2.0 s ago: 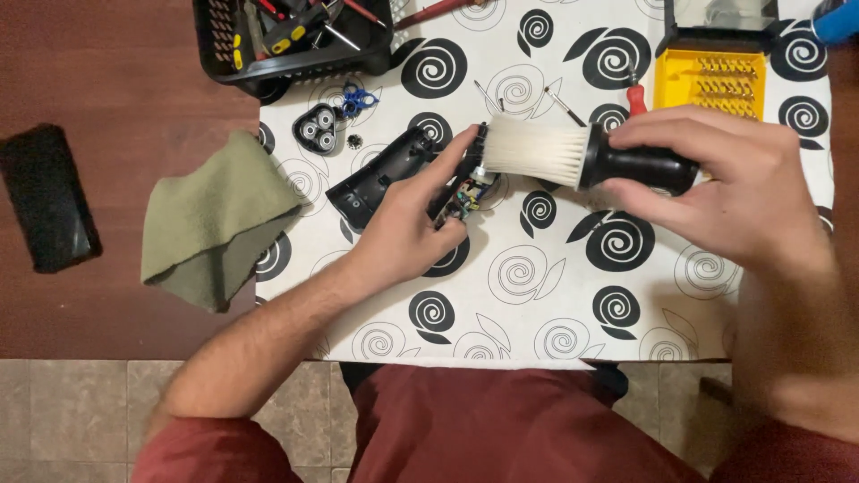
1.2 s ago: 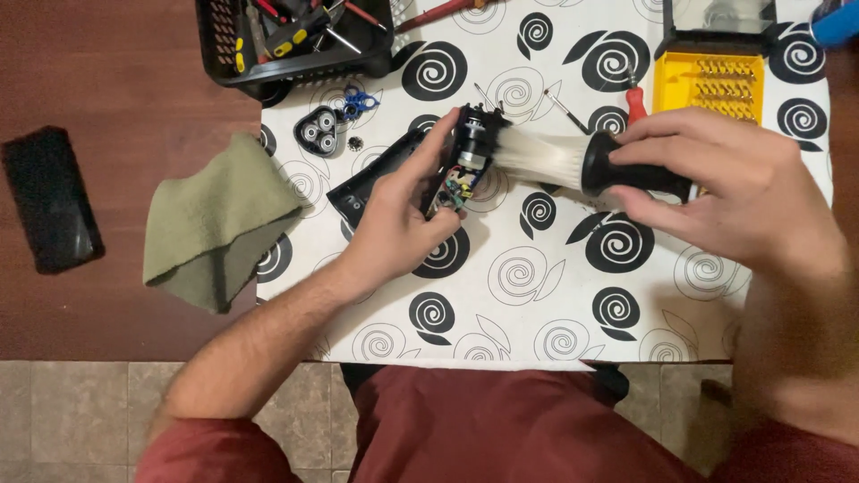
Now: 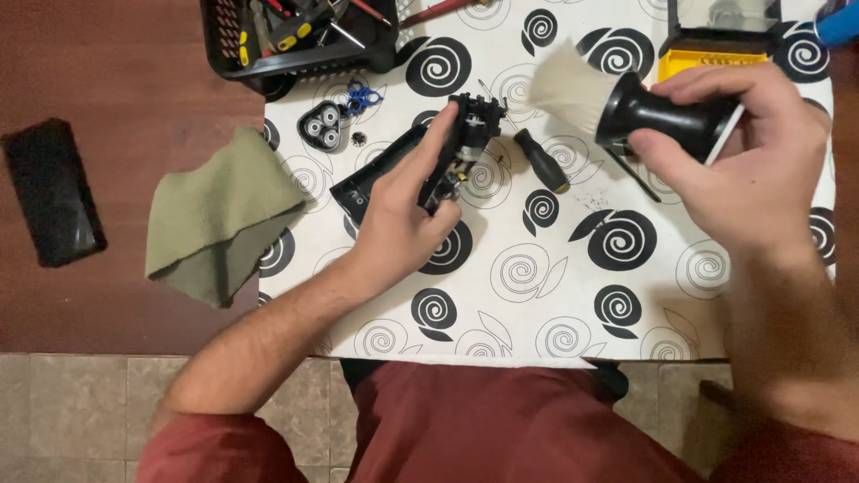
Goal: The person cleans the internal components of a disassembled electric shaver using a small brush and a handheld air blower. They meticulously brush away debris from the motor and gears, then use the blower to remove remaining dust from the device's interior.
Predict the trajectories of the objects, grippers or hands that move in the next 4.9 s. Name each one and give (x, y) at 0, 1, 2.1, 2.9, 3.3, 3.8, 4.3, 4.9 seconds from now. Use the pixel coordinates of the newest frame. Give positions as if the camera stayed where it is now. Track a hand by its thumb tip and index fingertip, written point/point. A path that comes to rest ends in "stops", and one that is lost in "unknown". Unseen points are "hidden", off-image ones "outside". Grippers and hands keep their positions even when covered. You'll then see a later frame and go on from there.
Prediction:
black-handled brush with white bristles: (636, 110) (615, 154) (703, 102) (722, 139) (695, 140) (709, 139) (663, 158) (670, 167)
opened black electric shaver body: (464, 150) (464, 156) (506, 168) (507, 186) (507, 184) (507, 180) (498, 176) (499, 176)
left hand: (440, 199)/(446, 110) (457, 203)/(448, 104) (462, 182)/(497, 157) (468, 185)/(513, 178) (467, 186)/(510, 178) (465, 179)/(504, 169) (457, 183)/(493, 164) (463, 176)/(497, 164)
right hand: (643, 127)/(687, 99) (626, 168)/(672, 132) (746, 81)/(799, 43) (737, 100)/(793, 62) (742, 125)/(797, 72) (716, 127)/(782, 89) (693, 155)/(758, 104) (688, 150)/(751, 101)

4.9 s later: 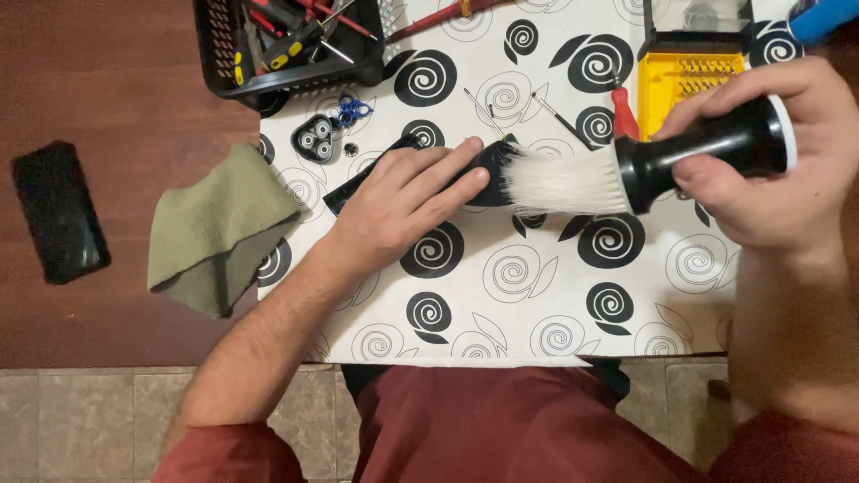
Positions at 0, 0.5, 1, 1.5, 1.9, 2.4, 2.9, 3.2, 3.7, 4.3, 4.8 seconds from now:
black-handled brush with white bristles: (650, 165) (676, 155) (720, 114) (712, 140) (702, 198) (681, 164) (683, 170) (675, 178) (695, 150) (698, 121) (673, 152)
opened black electric shaver body: (483, 181) (487, 183) (465, 194) (466, 209) (482, 215) (485, 218) (494, 224) (490, 220) (485, 201) (482, 173) (475, 170)
left hand: (449, 182)/(480, 169) (451, 184)/(485, 175) (432, 191)/(433, 180) (444, 208)/(436, 189) (450, 213)/(462, 199) (455, 212)/(478, 205) (462, 217)/(488, 206) (458, 211)/(485, 199) (446, 198)/(472, 183) (435, 200)/(464, 155) (461, 213)/(462, 126)
right hand: (665, 149)/(723, 98) (685, 133)/(737, 87) (740, 111)/(765, 77) (718, 120)/(759, 83) (725, 231)/(784, 128) (717, 195)/(776, 112) (772, 166)/(797, 93) (736, 195)/(794, 127) (723, 179)/(753, 129) (721, 138)/(803, 89) (682, 183)/(727, 129)

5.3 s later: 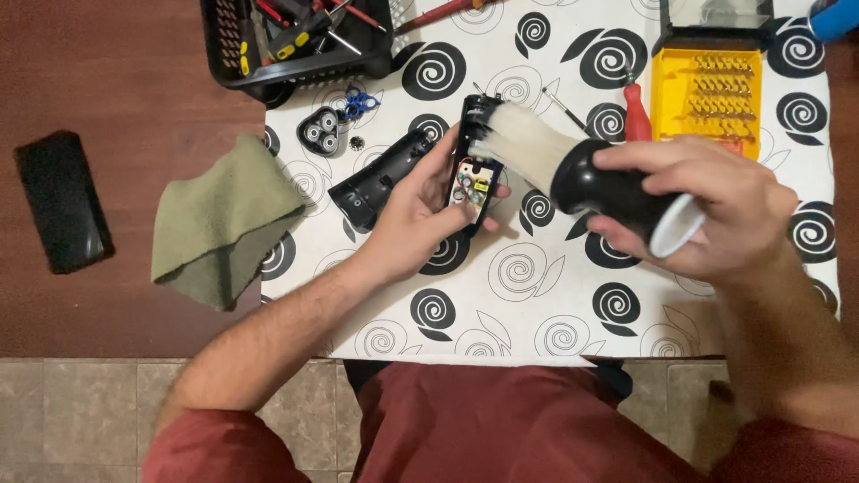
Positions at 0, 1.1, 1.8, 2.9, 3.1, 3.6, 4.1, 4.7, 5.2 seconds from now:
black-handled brush with white bristles: (593, 178) (589, 171) (592, 161) (626, 157) (595, 186) (576, 184) (572, 182) (572, 216) (539, 245)
opened black electric shaver body: (475, 168) (467, 191) (475, 159) (479, 159) (478, 157) (473, 154) (475, 152) (472, 150) (469, 148)
left hand: (479, 205)/(460, 123) (464, 217)/(460, 131) (475, 197)/(462, 117) (470, 200)/(464, 123) (470, 200)/(467, 124) (470, 193)/(456, 116) (469, 192)/(454, 119) (465, 192)/(450, 116) (462, 195)/(453, 114)
right hand: (593, 235)/(641, 185) (586, 209)/(647, 155) (600, 207)/(663, 155) (610, 188)/(683, 152) (583, 220)/(642, 182) (554, 214)/(621, 184) (552, 210)/(613, 169) (569, 250)/(616, 188) (533, 285)/(564, 230)

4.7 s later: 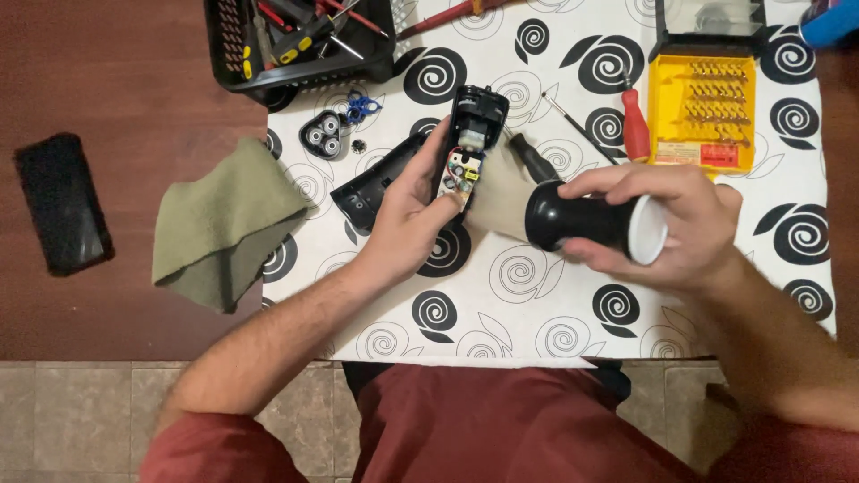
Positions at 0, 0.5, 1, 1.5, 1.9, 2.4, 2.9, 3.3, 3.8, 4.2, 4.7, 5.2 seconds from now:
black-handled brush with white bristles: (568, 217) (536, 247) (528, 250) (607, 173) (560, 212) (538, 228) (584, 187) (581, 178) (633, 130) (652, 119) (555, 229) (547, 192)
opened black electric shaver body: (468, 153) (466, 151) (457, 148) (471, 156) (480, 151) (491, 154) (479, 168) (475, 160) (471, 154) (471, 150) (454, 138) (435, 132)
left hand: (462, 195)/(447, 119) (459, 198)/(450, 117) (461, 194)/(452, 113) (456, 207)/(456, 122) (458, 211)/(465, 133) (457, 217)/(474, 142) (458, 211)/(468, 132) (466, 199)/(460, 126) (457, 199)/(461, 120) (463, 196)/(465, 118) (466, 183)/(442, 103) (449, 166)/(431, 99)
right hand: (565, 251)/(610, 189) (530, 287)/(561, 231) (522, 296)/(546, 239) (613, 207)/(677, 157) (557, 262)/(605, 196) (539, 278)/(580, 216) (586, 236)/(648, 170) (580, 229)/(643, 167) (624, 165)/(712, 114) (640, 146)/(743, 97) (560, 260)/(588, 197) (557, 229)/(601, 163)

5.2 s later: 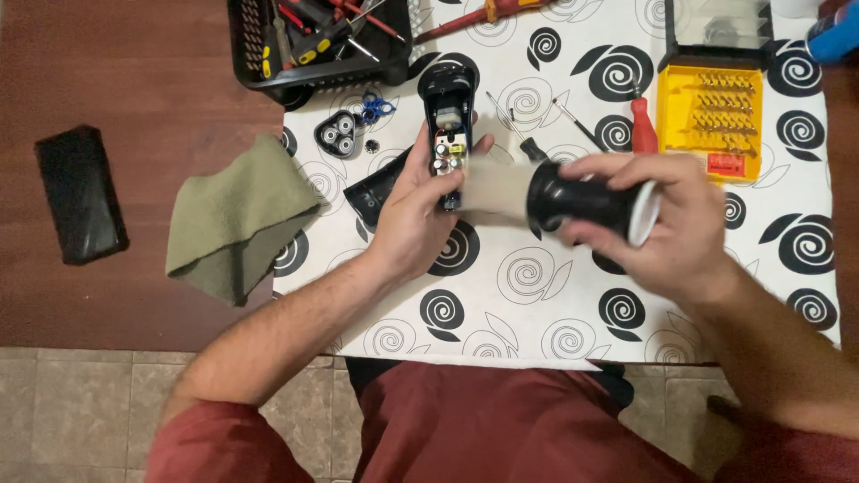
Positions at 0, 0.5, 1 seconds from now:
black-handled brush with white bristles: (561, 199) (602, 143) (685, 134)
opened black electric shaver body: (450, 137) (467, 144) (486, 155)
left hand: (463, 171)/(446, 105) (472, 187)/(457, 116) (467, 198)/(466, 120)
right hand: (570, 236)/(616, 171) (605, 189)/(679, 136) (702, 165)/(789, 125)

